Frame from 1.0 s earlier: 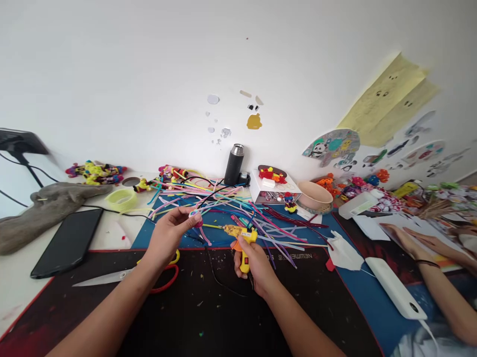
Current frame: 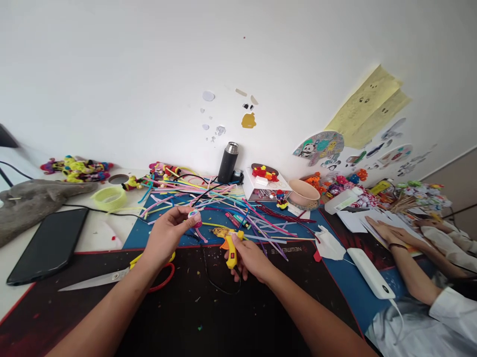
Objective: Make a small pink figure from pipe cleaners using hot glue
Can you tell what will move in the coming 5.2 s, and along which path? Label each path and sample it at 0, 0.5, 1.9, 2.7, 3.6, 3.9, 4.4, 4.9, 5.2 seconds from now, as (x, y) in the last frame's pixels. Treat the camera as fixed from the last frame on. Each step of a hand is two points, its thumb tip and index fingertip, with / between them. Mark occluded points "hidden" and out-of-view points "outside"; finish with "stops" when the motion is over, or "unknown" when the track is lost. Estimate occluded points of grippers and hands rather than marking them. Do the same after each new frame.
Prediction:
yellow hot glue gun: (229, 241) (233, 258) stops
small pink pipe cleaner figure: (195, 218) (196, 218) (203, 223) (203, 225) (207, 226) (210, 224) stops
left hand: (204, 218)/(194, 213) (200, 213)/(194, 212) (207, 221)/(202, 217) (208, 222)/(202, 220) (212, 221)/(204, 226) (214, 226)/(206, 225) (212, 226)/(206, 227) (210, 229)/(209, 222) (207, 231)/(211, 223)
right hand: (230, 230)/(227, 258) (211, 237)/(213, 233) (203, 226)/(199, 231) (207, 221)/(203, 235) (213, 217)/(207, 238) (218, 211)/(214, 235) (218, 211)/(213, 235) (216, 211)/(214, 238) (216, 211)/(216, 239)

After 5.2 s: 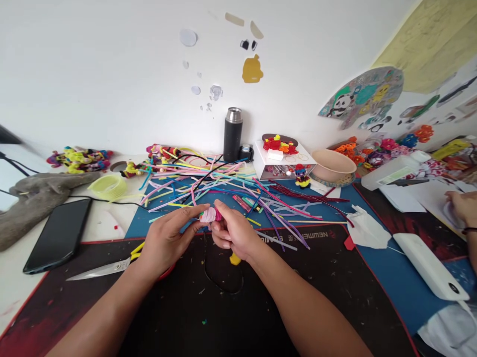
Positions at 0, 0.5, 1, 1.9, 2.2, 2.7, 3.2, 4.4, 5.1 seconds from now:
small pink pipe cleaner figure: (210, 214) (207, 217) (209, 216) (202, 211) (204, 212) (205, 215) (209, 214) (214, 221) (199, 204)
left hand: (204, 221)/(210, 210) (213, 220)/(207, 220) (215, 221)/(211, 218) (212, 220)/(208, 210) (210, 214)/(212, 208) (210, 215)/(209, 214) (209, 212)/(210, 211) (214, 223)/(216, 207) (198, 207)/(199, 196)
right hand: (213, 197)/(216, 229) (210, 201)/(212, 224) (212, 200)/(214, 224) (213, 198)/(210, 222) (211, 201)/(215, 223) (209, 202)/(213, 221) (212, 201)/(216, 220) (212, 199)/(216, 219) (205, 211)/(207, 207)

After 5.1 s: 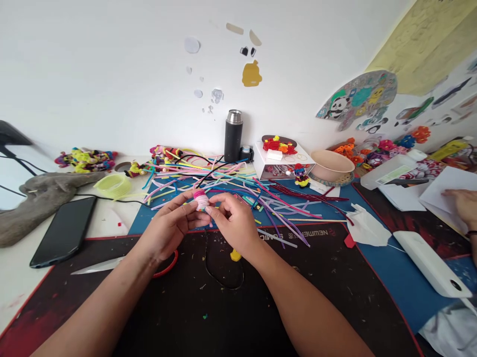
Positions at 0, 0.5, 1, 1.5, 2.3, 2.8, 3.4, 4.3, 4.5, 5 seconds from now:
right hand: (207, 207)/(209, 204) (206, 208)/(209, 209) (208, 203)/(214, 206) (211, 197)/(216, 206) (211, 199)/(216, 206) (209, 202)/(215, 206) (210, 202)/(215, 206) (208, 203)/(214, 208) stops

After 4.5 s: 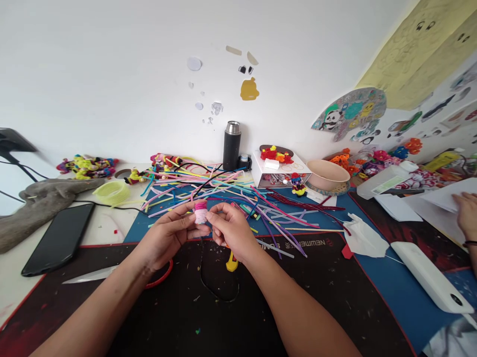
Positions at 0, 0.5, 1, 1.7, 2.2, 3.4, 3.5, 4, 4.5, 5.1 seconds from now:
left hand: (199, 217)/(202, 204) (200, 216)/(202, 205) (201, 213)/(205, 203) (208, 217)/(207, 200) (204, 216)/(201, 206) (204, 217)/(202, 205) (204, 216)/(202, 204) (195, 207)/(195, 201) (197, 212)/(197, 205) (197, 211)/(200, 206)
right hand: (204, 212)/(211, 216) (203, 214)/(210, 216) (203, 214)/(211, 216) (208, 207)/(212, 214) (207, 208)/(212, 212) (205, 214)/(211, 213) (204, 213)/(210, 213) (203, 211)/(204, 211) (200, 215)/(203, 216) (202, 210)/(199, 221)

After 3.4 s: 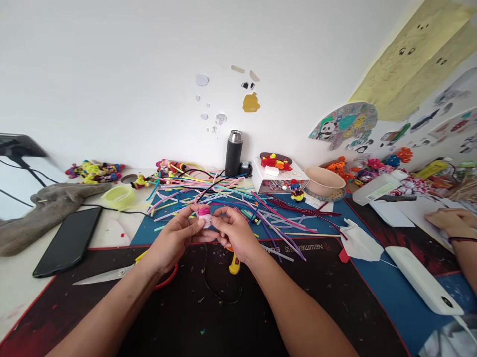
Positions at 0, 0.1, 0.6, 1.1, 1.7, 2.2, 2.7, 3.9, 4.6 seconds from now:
left hand: (211, 220)/(207, 209) (211, 219)/(207, 208) (202, 211)/(201, 205) (204, 215)/(203, 209) (203, 214)/(206, 210) (200, 215)/(209, 204) stops
right hand: (210, 217)/(215, 217) (210, 217)/(214, 216) (209, 215)/(209, 215) (206, 219)/(208, 220) (208, 214)/(204, 224) (209, 215)/(215, 234) stops

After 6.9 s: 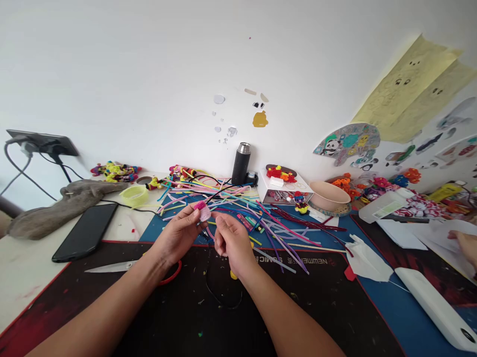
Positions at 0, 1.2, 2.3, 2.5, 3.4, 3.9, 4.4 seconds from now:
small pink pipe cleaner figure: (203, 211) (212, 219) (211, 216) (207, 214) (218, 223) (216, 225) (220, 223)
left hand: (201, 209)/(203, 205) (214, 219)/(210, 215) (215, 220)/(216, 211) (210, 214)/(211, 207) (228, 237)/(219, 217) (225, 226)/(215, 218) (224, 226)/(218, 224)
right hand: (217, 214)/(208, 217) (211, 221)/(213, 220) (210, 221)/(214, 215) (207, 224)/(208, 212) (221, 212)/(219, 221) (220, 212)/(220, 219) (227, 206)/(218, 219)

